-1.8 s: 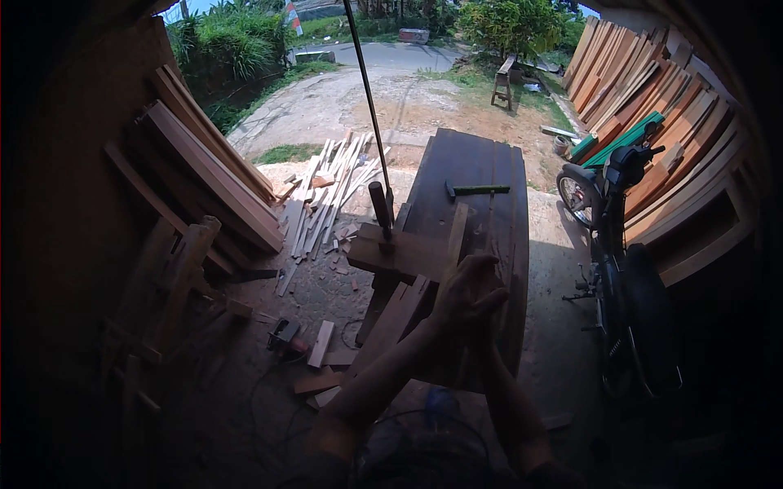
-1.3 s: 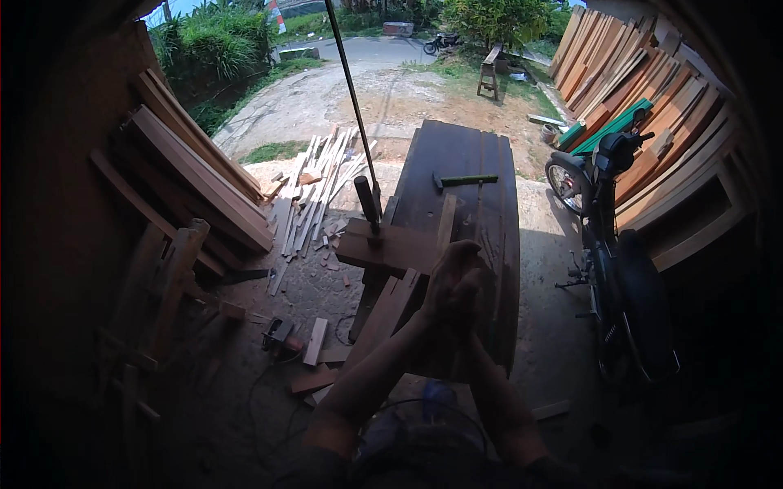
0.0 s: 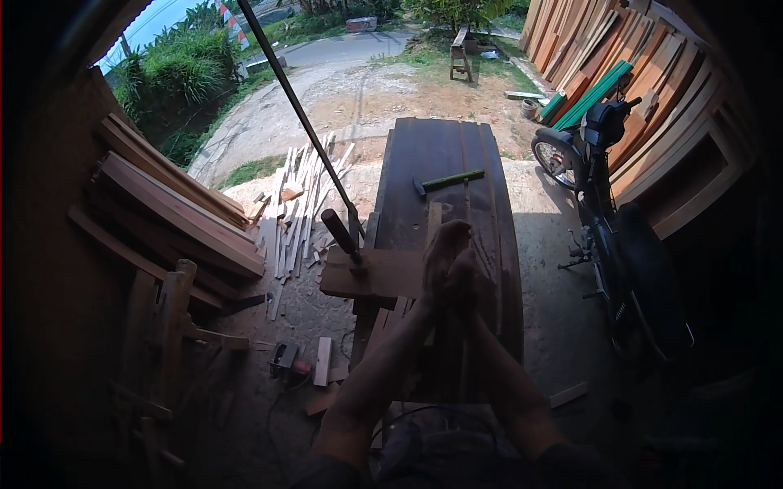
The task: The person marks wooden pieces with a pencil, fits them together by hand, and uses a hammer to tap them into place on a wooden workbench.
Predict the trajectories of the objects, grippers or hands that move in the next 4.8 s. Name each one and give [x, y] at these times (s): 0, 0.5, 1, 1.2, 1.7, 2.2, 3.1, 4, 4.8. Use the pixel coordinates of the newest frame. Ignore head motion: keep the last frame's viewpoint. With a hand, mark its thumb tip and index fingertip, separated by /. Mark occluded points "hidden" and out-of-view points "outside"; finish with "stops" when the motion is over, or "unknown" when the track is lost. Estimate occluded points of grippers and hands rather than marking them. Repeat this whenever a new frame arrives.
grooved reddish wooden board: [455, 269] [457, 254] [457, 235] [455, 227] [459, 184] [501, 267] [450, 287] [460, 299] [458, 281]
left hand: [466, 253]/[465, 228] [465, 235]/[464, 210] [467, 215]/[464, 196] [463, 205]/[462, 187] [462, 173]/[459, 152] [469, 244]/[495, 223] [466, 299]/[448, 260] [477, 301]/[460, 268] [474, 281]/[462, 251]
right hand: [447, 268]/[454, 260] [448, 253]/[453, 245] [454, 230]/[460, 227] [455, 224]/[458, 216] [457, 183]/[461, 167] [484, 304]/[507, 260] [459, 296]/[456, 275] [448, 294]/[463, 287] [456, 283]/[464, 275]

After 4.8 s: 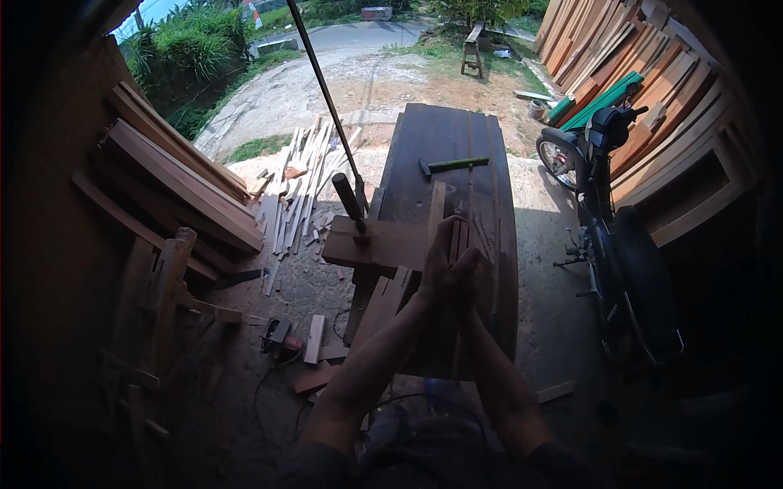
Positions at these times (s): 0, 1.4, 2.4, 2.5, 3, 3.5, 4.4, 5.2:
grooved reddish wooden board: [458, 254] [463, 210] [481, 152] [490, 153] [545, 376] hidden hidden hidden
pale-faced wooden board: [387, 306] [387, 306] [387, 306] [387, 306] [387, 306] [383, 318] [387, 355] [455, 283]
left hand: [474, 252]/[463, 224] [473, 201]/[464, 181] [489, 144]/[479, 126] [505, 149]/[492, 125] [388, 285]/[377, 261] [365, 333]/[354, 312] [353, 346]/[346, 336] [477, 264]/[455, 217]
right hand: [455, 259]/[463, 252] [458, 223]/[464, 219] [473, 169]/[482, 149] [478, 188]/[490, 153] [529, 387]/[554, 370] [470, 339]/[472, 317] [415, 363]/[411, 357] [447, 288]/[466, 283]

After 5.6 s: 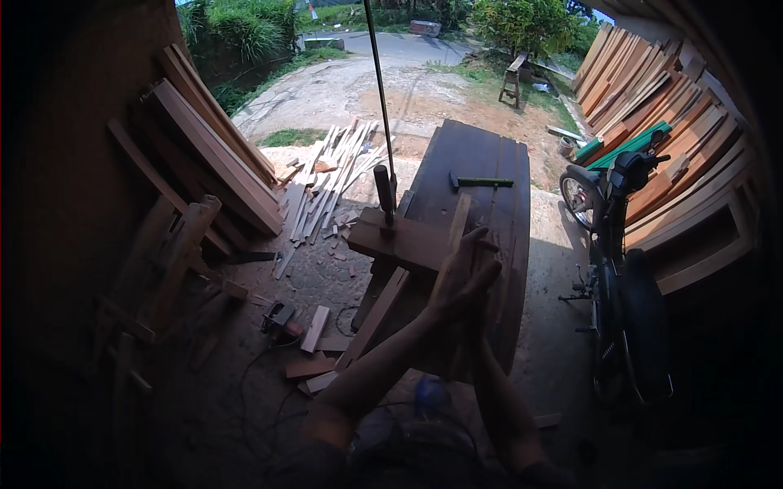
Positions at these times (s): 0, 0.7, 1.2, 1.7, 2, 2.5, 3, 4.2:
pale-faced wooden board: [471, 281] [469, 277] [469, 272] [471, 267] [473, 261] [485, 248] [483, 229] [495, 204]
left hand: [496, 265]/[488, 234] [484, 265]/[486, 244] [482, 259]/[483, 241] [483, 257]/[487, 239] [486, 248]/[489, 231] [496, 232]/[498, 216] [495, 215]/[494, 202] [504, 183]/[503, 172]
right hand: [466, 281]/[471, 265] [467, 271]/[471, 274] [465, 273]/[475, 264] [465, 272]/[473, 266] [467, 266]/[476, 259] [469, 263]/[477, 257] [475, 241]/[484, 240] [483, 219]/[486, 219]

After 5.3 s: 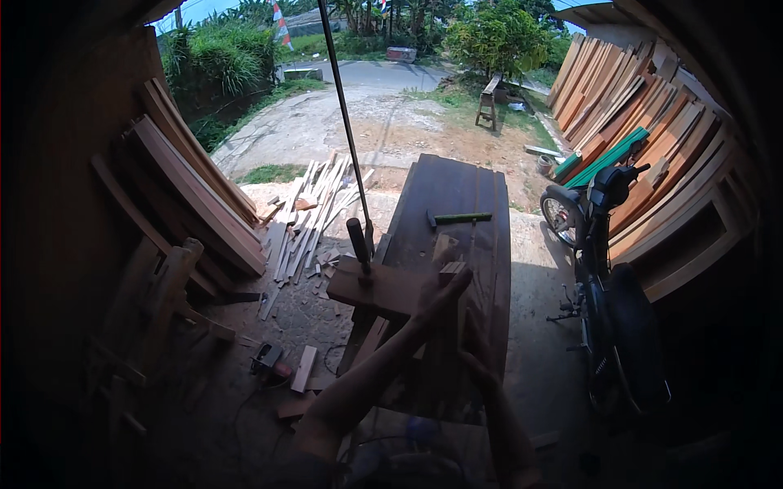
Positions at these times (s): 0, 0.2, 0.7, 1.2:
pale-faced wooden board: [450, 312] [470, 304] [458, 321] [457, 317]
left hand: [473, 281]/[454, 251] [493, 308]/[472, 262] [474, 320]/[463, 283] [474, 315]/[466, 287]
right hand: [462, 341]/[473, 306] [462, 317]/[476, 297] [448, 318]/[470, 308] [453, 312]/[470, 311]

